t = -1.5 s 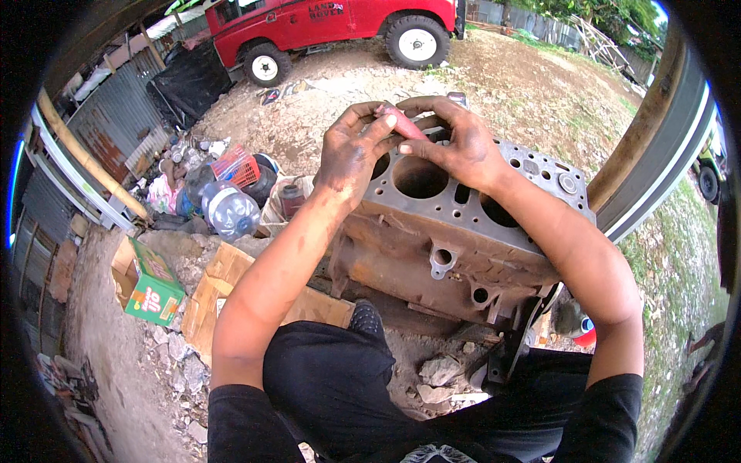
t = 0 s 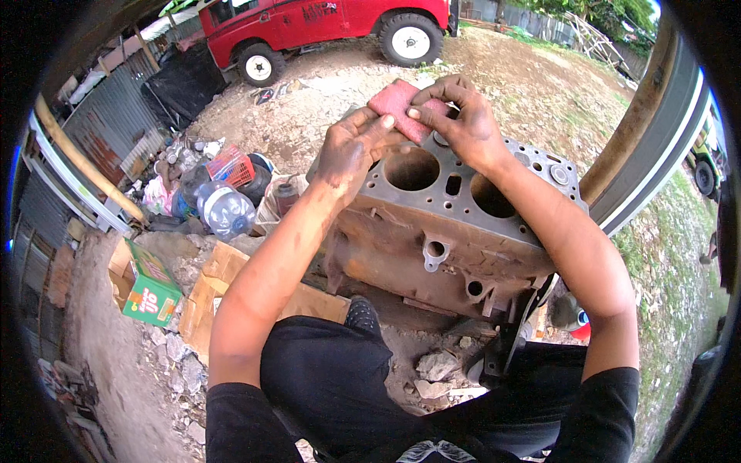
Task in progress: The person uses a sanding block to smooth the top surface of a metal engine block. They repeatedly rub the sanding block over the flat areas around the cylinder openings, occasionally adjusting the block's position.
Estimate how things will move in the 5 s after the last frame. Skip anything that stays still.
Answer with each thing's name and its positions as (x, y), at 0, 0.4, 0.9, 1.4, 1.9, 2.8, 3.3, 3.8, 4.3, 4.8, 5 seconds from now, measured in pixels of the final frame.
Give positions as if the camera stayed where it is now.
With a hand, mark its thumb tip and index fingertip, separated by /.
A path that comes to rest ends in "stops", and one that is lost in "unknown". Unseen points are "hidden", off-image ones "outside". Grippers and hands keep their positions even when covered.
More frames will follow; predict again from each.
reddish sandpaper sanding block: (408, 109) (411, 107) (400, 104) (394, 106) (395, 105) (432, 101) (426, 109) (416, 107) (425, 105) (458, 84) (441, 107)
left hand: (392, 118)/(399, 107) (400, 105)/(401, 97) (395, 103)/(384, 92) (393, 106)/(394, 101) (386, 103)/(380, 90) (375, 125)/(367, 116) (368, 149)/(359, 138) (405, 132)/(404, 117) (403, 123)/(393, 115) (377, 113)/(364, 98) (355, 119)/(347, 109)
right hand: (412, 119)/(418, 102) (405, 128)/(418, 107) (406, 120)/(410, 101) (408, 119)/(406, 102) (412, 115)/(411, 102) (432, 98)/(425, 83) (429, 104)/(424, 89) (415, 100)/(415, 78) (418, 108)/(416, 101) (456, 91)/(445, 83) (446, 120)/(426, 109)

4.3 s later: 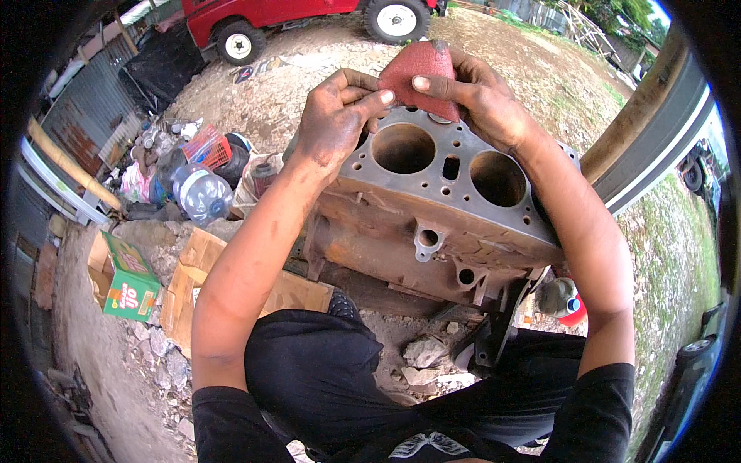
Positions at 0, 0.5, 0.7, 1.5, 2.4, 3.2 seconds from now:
reddish sandpaper sanding block: (419, 78) (457, 57) (436, 82) (362, 112) (324, 111) (316, 112)
left hand: (394, 97)/(382, 88) (363, 86)/(348, 70) (337, 93)/(329, 83) (319, 112)/(325, 118) (300, 120)/(324, 123) (278, 127)/(306, 121)
right hand: (413, 80)/(408, 73) (455, 64)/(442, 55) (440, 95)/(419, 83) (343, 160)/(376, 90) (306, 145)/(340, 85) (282, 178)/(324, 98)

